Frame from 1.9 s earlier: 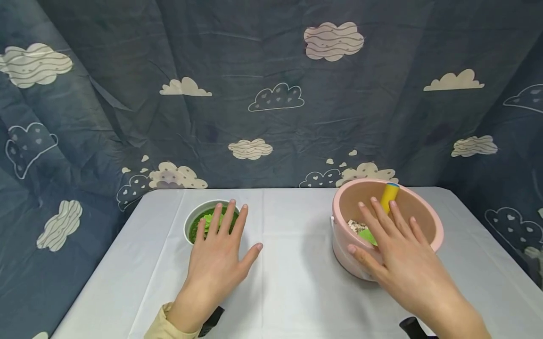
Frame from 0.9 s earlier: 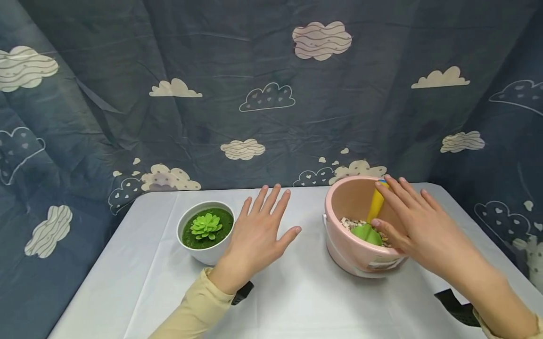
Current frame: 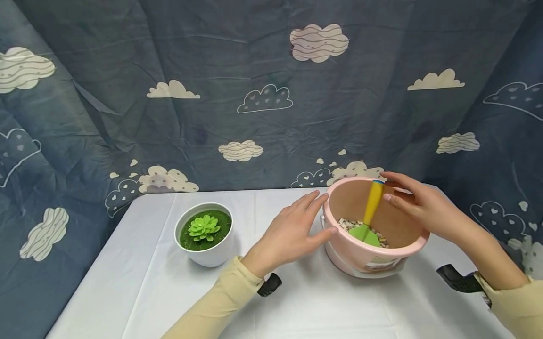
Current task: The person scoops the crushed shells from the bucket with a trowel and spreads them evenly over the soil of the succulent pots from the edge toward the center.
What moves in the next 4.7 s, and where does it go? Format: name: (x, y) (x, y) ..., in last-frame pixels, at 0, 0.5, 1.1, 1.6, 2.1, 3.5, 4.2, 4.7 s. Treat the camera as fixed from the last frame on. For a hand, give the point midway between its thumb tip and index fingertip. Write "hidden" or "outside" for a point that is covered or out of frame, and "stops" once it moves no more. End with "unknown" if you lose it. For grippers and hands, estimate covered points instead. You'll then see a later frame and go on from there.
green trowel with yellow handle: (367, 222) (363, 222) (360, 220) (364, 222) (370, 213) (385, 206) (373, 200) (367, 199)
right hand: (388, 187) (376, 188) (371, 188) (370, 195) (388, 187) (398, 189) (387, 183) (383, 179)

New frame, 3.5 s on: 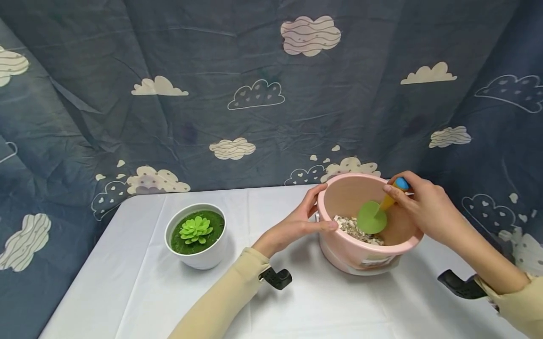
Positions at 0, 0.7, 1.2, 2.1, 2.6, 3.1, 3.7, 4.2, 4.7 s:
green trowel with yellow handle: (382, 206) (370, 201) (364, 200) (351, 204) (350, 204) (347, 202) (349, 204) (352, 215) (359, 220)
right hand: (393, 185) (381, 180) (378, 175) (365, 181) (363, 180) (361, 180) (364, 182) (362, 187) (361, 187)

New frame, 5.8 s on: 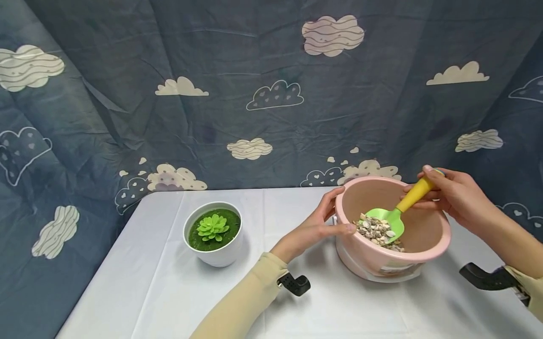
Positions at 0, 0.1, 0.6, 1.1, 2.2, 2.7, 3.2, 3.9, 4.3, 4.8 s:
green trowel with yellow handle: (399, 209) (404, 209) (420, 207) (421, 207) (421, 205) (410, 200) (390, 199) (367, 196) (352, 195) (336, 195)
left hand: (355, 205) (355, 205) (355, 205) (355, 204) (339, 207) (321, 201) (304, 205) (262, 208) (244, 214) (214, 220)
right hand: (424, 176) (433, 177) (462, 182) (472, 184) (481, 183) (469, 177) (443, 176) (419, 172) (405, 171) (388, 171)

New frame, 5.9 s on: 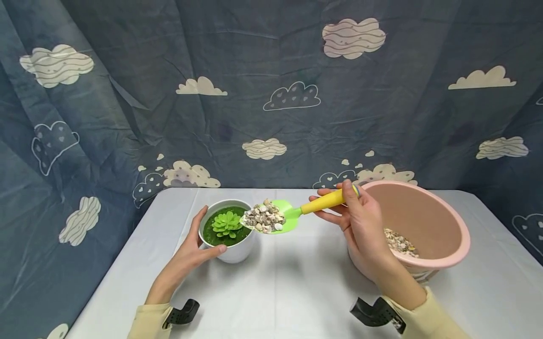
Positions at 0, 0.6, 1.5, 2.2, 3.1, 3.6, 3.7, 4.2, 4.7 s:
green trowel with yellow handle: (301, 209) (271, 207) (257, 208) (255, 207) (250, 207) (248, 206) (248, 206) stops
right hand: (345, 186) (310, 184) (290, 185) (287, 186) (282, 185) (280, 184) stops

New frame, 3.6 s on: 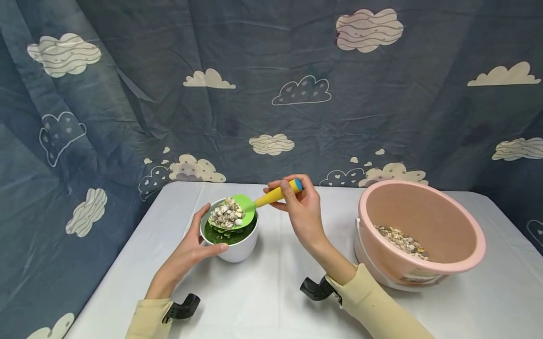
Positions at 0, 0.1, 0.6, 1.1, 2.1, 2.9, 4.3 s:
green trowel with yellow handle: (255, 203) (255, 204) (254, 206) (254, 208) (252, 205) (246, 203) (237, 200)
right hand: (289, 182) (288, 182) (286, 184) (285, 184) (281, 180) (268, 175) (255, 176)

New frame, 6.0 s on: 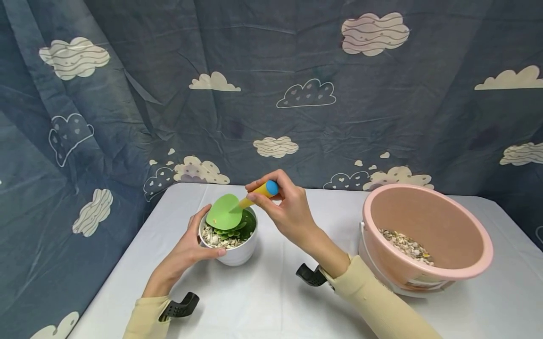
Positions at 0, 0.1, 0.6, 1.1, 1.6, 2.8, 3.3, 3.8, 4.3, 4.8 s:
green trowel with yellow handle: (240, 205) (240, 204) (247, 203) (260, 200) (266, 204) (342, 198) (389, 194) (434, 195) (460, 200) (446, 208)
left hand: (227, 225) (227, 226) (226, 225) (226, 226) (226, 226) (229, 219) (259, 210) (301, 212) (331, 218) (358, 221)
right hand: (261, 192) (261, 194) (275, 183) (293, 176) (306, 179) (399, 180) (454, 176) (506, 180) (531, 183) (497, 192)

